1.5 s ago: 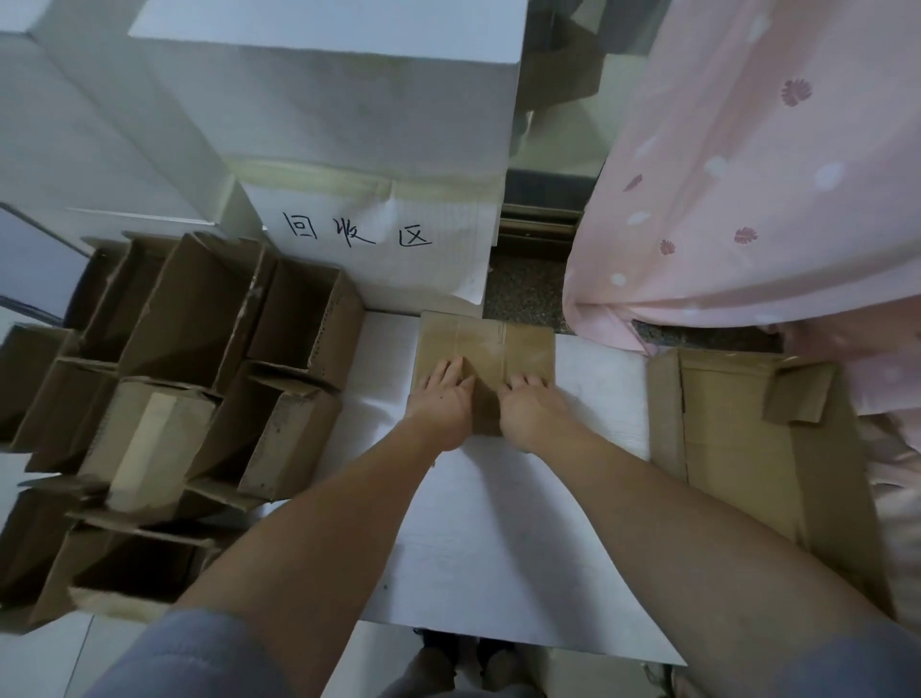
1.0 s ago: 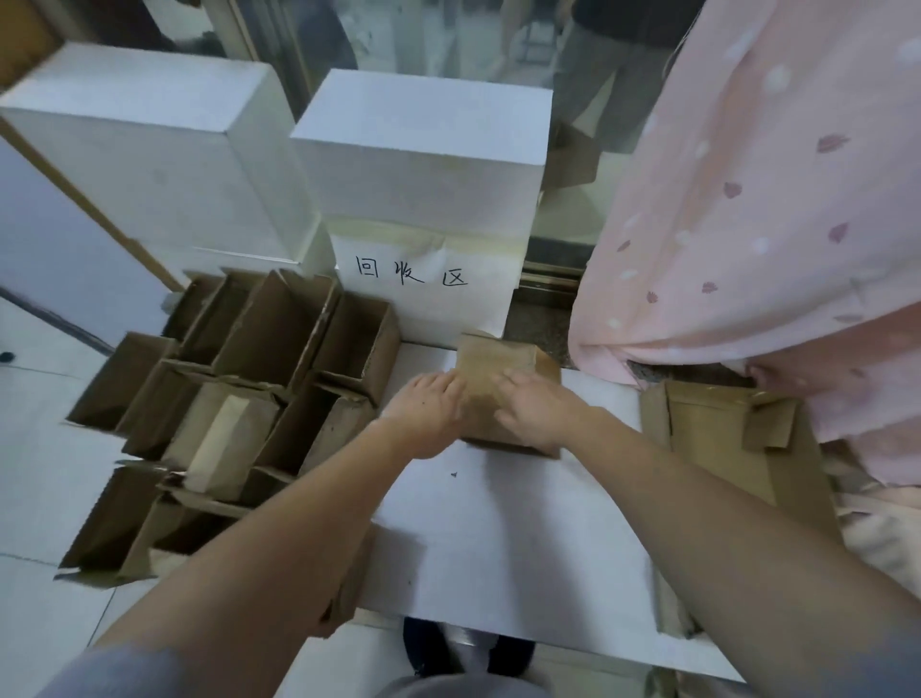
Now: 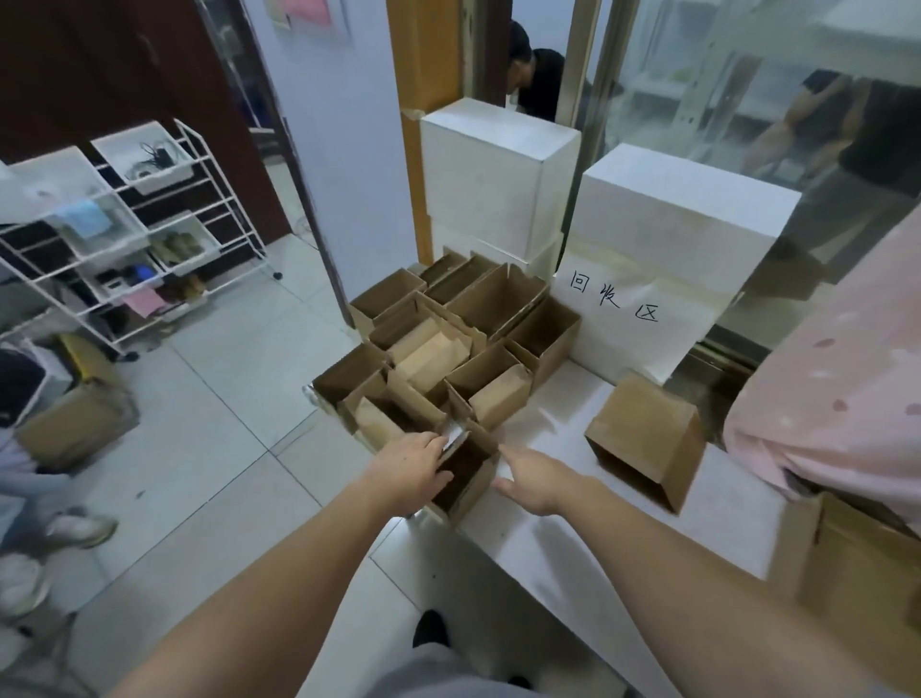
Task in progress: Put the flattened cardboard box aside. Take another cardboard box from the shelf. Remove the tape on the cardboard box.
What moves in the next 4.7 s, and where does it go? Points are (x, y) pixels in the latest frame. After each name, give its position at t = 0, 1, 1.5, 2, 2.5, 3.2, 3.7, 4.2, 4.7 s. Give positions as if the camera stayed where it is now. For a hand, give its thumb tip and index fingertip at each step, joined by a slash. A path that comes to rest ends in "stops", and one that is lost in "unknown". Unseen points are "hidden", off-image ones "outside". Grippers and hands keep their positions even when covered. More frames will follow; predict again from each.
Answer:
small printed cardboard box: (462, 472) (463, 463) (528, 462) (630, 471) (649, 451) (683, 436) (665, 443) (648, 453) (655, 449)
strip of clear tape: hidden hidden hidden hidden hidden (687, 428) (678, 415) (662, 420) (662, 433)
left hand: (453, 468)/(447, 437) (470, 466)/(464, 443) (538, 462)/(524, 436) (632, 507)/(616, 428) (638, 475)/(646, 412) (672, 477)/(682, 406) (661, 424)/(664, 390) (644, 429)/(662, 395) (657, 485)/(642, 382)
right hand: (492, 478)/(500, 443) (467, 522)/(484, 469) (533, 500)/(549, 444) (652, 476)/(649, 493) (631, 478)/(686, 439) (658, 473)/(735, 417) (670, 439)/(717, 403) (662, 446)/(693, 418) (646, 452)/(670, 428)

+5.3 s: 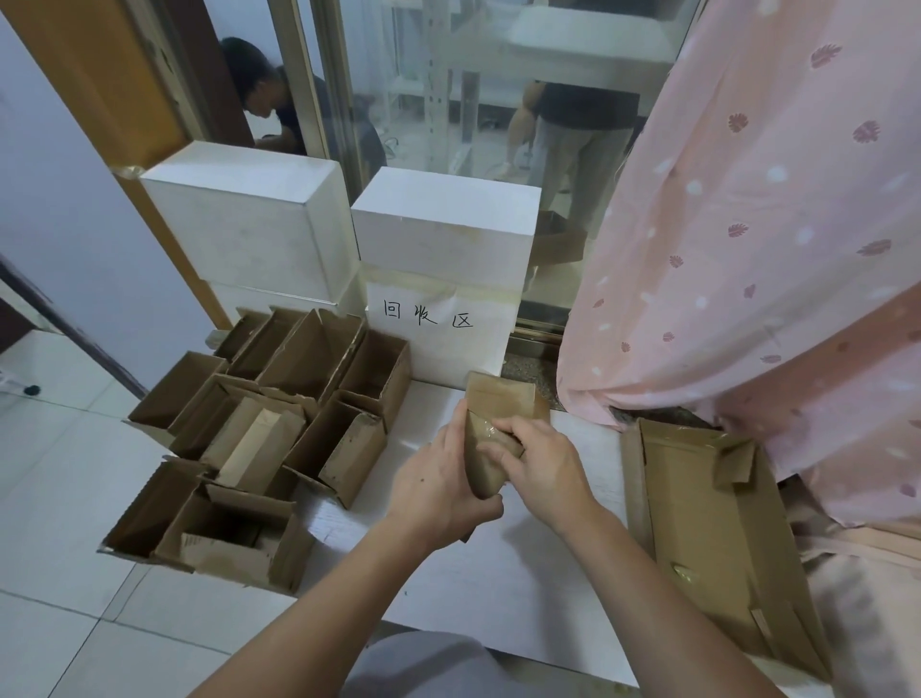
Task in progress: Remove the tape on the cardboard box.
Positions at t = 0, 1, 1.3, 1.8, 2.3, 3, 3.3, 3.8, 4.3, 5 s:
small printed cardboard box: (486, 463) (479, 455) (478, 461) (476, 467) (472, 476) (466, 462) (463, 465) (463, 451) (458, 467) (461, 472)
strip of clear tape: (491, 436) hidden hidden hidden (473, 445) (471, 450) (469, 446) (464, 439) (455, 441) (456, 446)
left hand: (501, 489)/(462, 391) (511, 482)/(461, 386) (496, 491)/(458, 396) (497, 494)/(450, 402) (506, 492)/(459, 423) (488, 490)/(444, 413) (494, 484)/(446, 410) (489, 478)/(443, 399) (488, 480)/(441, 402) (494, 492)/(458, 411)
right hand: (482, 444)/(492, 427) (494, 438)/(491, 441) (496, 431)/(493, 440) (482, 451)/(485, 449) (486, 438)/(487, 442) (454, 466)/(461, 440) (463, 443)/(462, 437) (456, 453)/(466, 424) (461, 442)/(455, 427) (466, 450)/(465, 446)

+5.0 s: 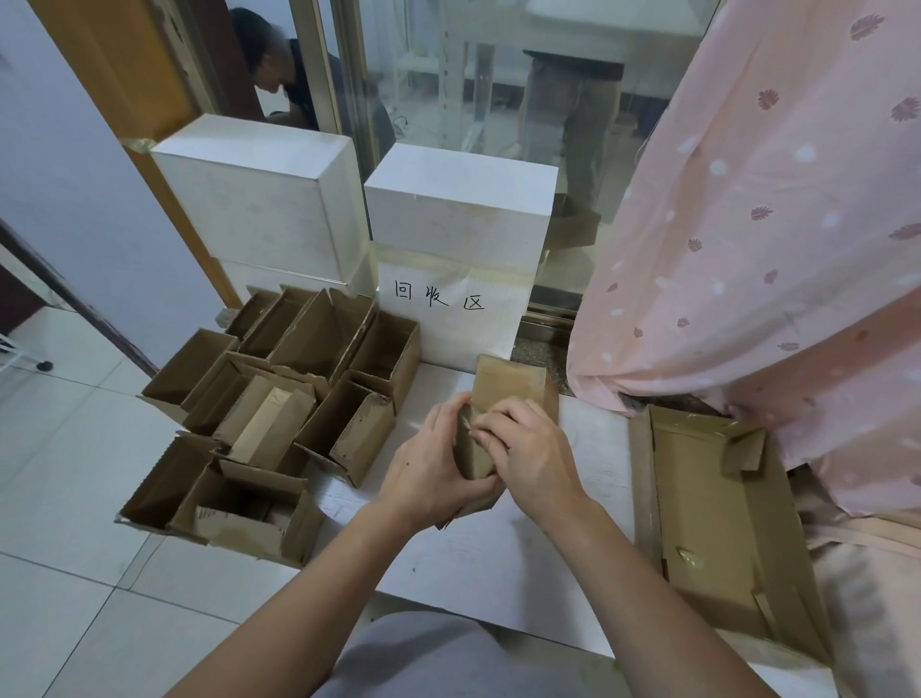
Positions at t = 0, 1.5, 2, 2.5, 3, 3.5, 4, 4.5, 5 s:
small printed cardboard box: (473, 452) (464, 449) (467, 451) (467, 449) (468, 451) (476, 467) (486, 477) (486, 480) (476, 475)
strip of clear tape: (469, 426) (462, 433) (467, 432) (472, 431) (467, 430) (469, 453) (473, 456) (470, 457) (471, 448)
left hand: (507, 472)/(471, 392) (496, 478)/(455, 399) (492, 485)/(461, 406) (490, 484)/(459, 404) (493, 482)/(458, 405) (499, 497)/(466, 415) (497, 504)/(474, 421) (488, 503)/(479, 430) (482, 501)/(476, 427)
right hand: (479, 431)/(478, 426) (462, 425)/(464, 430) (472, 420)/(473, 427) (478, 420)/(484, 427) (469, 414)/(463, 399) (474, 448)/(461, 431) (480, 434)/(466, 432) (473, 449)/(467, 454) (484, 445)/(477, 438)

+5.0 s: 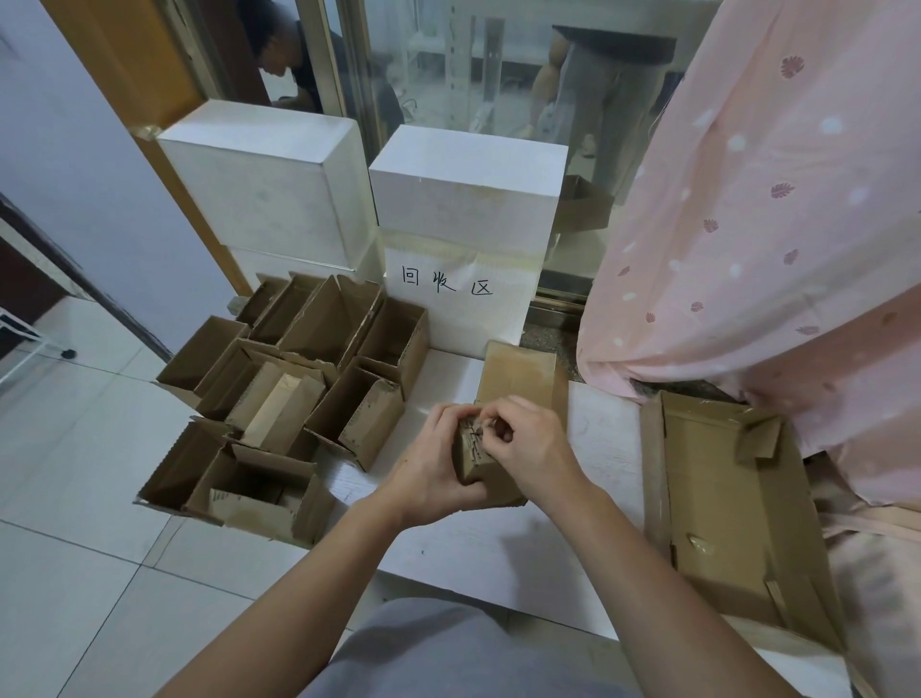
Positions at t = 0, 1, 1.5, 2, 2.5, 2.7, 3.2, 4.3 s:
small printed cardboard box: (482, 461) (475, 445) (473, 442) (476, 440) (475, 448) (479, 452) (477, 465) (483, 438)
strip of clear tape: (476, 433) (469, 438) (472, 432) (473, 435) (477, 432) (479, 435) (476, 454) (485, 432)
left hand: (488, 486)/(482, 413) (483, 479)/(475, 401) (480, 486)/(465, 409) (485, 477)/(471, 400) (482, 486)/(467, 410) (481, 495)/(466, 418) (496, 494)/(465, 436) (493, 474)/(458, 415)
right hand: (490, 430)/(483, 423) (470, 424)/(471, 418) (492, 415)/(495, 419) (477, 417)/(479, 398) (491, 417)/(498, 417) (487, 424)/(499, 411) (486, 441)/(494, 447) (484, 441)/(484, 417)

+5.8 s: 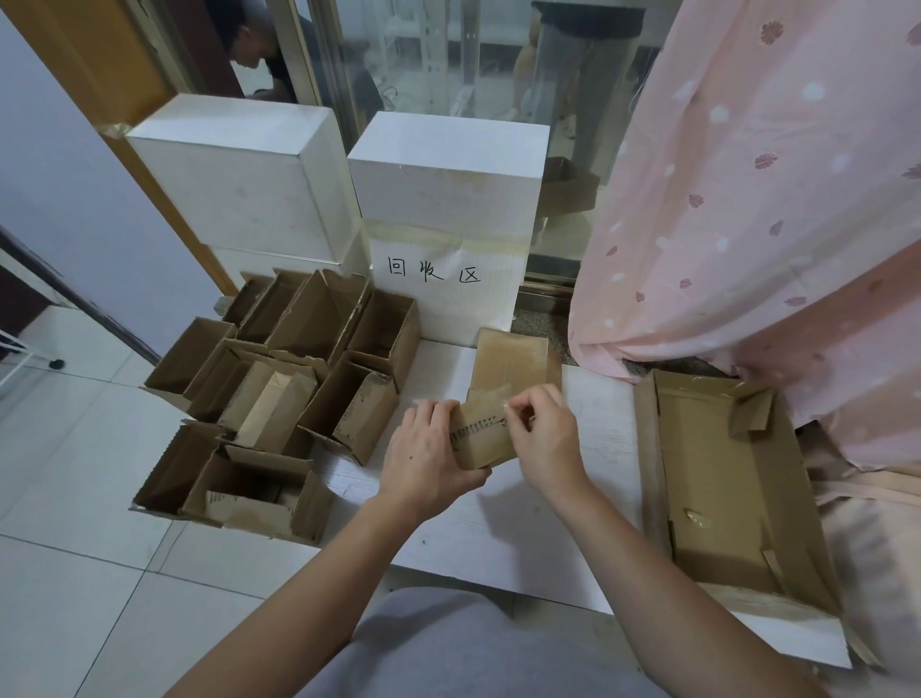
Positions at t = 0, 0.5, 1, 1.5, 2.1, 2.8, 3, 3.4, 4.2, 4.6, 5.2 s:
small printed cardboard box: (481, 429) (483, 431) (480, 433) (485, 439) (497, 440) (513, 443) (517, 444) (530, 443) (576, 468) (610, 480) (626, 491)
strip of clear tape: (499, 419) (495, 422) (492, 426) (493, 422) (510, 431) (531, 420) (529, 423) (543, 438) (590, 462) (631, 476) (643, 491)
left hand: (489, 468)/(455, 404) (497, 469)/(460, 405) (491, 471)/(450, 425) (507, 467)/(465, 435) (517, 480)/(477, 436) (541, 479)/(499, 430) (540, 481)/(499, 431) (539, 488)/(503, 431) (585, 517)/(544, 456) (614, 530)/(578, 457) (625, 541)/(594, 466)
right hand: (510, 410)/(513, 413) (501, 424)/(503, 426) (505, 425)/(505, 422) (482, 435)/(496, 427) (521, 428)/(527, 432) (541, 424)/(543, 436) (536, 430)/(536, 434) (544, 446)/(553, 445) (602, 464)/(591, 458) (631, 482)/(640, 481) (646, 498)/(648, 495)

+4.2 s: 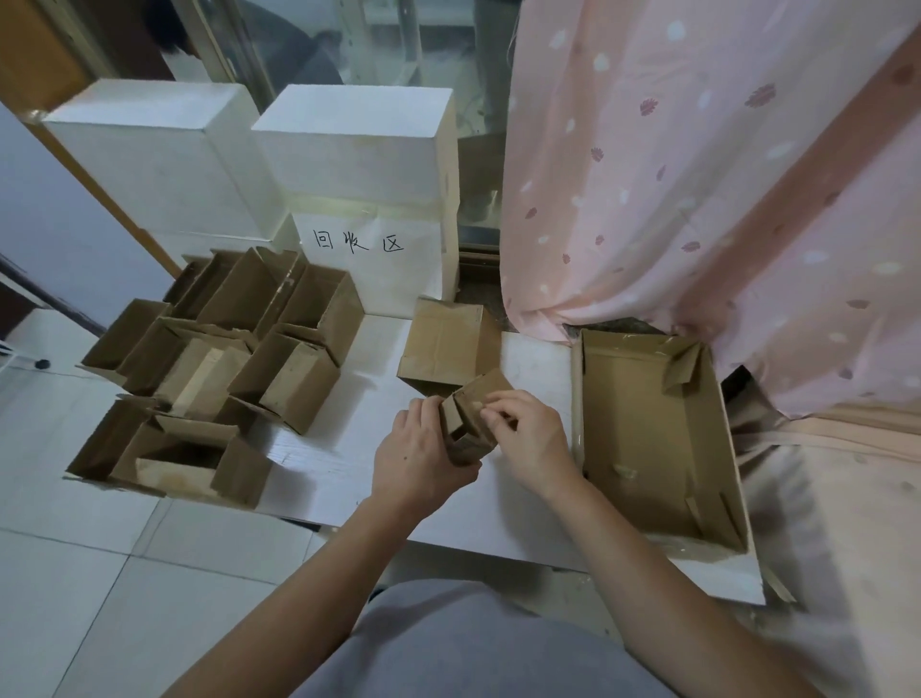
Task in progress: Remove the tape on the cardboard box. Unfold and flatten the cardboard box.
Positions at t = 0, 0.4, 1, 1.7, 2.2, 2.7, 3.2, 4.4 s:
small printed cardboard box: (472, 416) (503, 425) (520, 436) (526, 426) (527, 424) (531, 442) (541, 469) (456, 445)
strip of clear tape: (479, 407) (516, 418) (529, 432) (546, 421) (555, 419) (573, 437) (610, 473) hidden
left hand: (479, 461)/(442, 406) (506, 472)/(474, 406) (517, 483)/(491, 414) (516, 472)/(496, 415) (515, 466)/(495, 415) (516, 483)/(497, 432) (533, 508)/(520, 434) (458, 473)/(416, 403)
right hand: (489, 409)/(482, 405) (518, 424)/(524, 422) (534, 440)/(532, 435) (545, 433)/(544, 415) (552, 428)/(555, 416) (572, 443)/(582, 435) (612, 475)/(615, 472) (465, 476)/(488, 404)

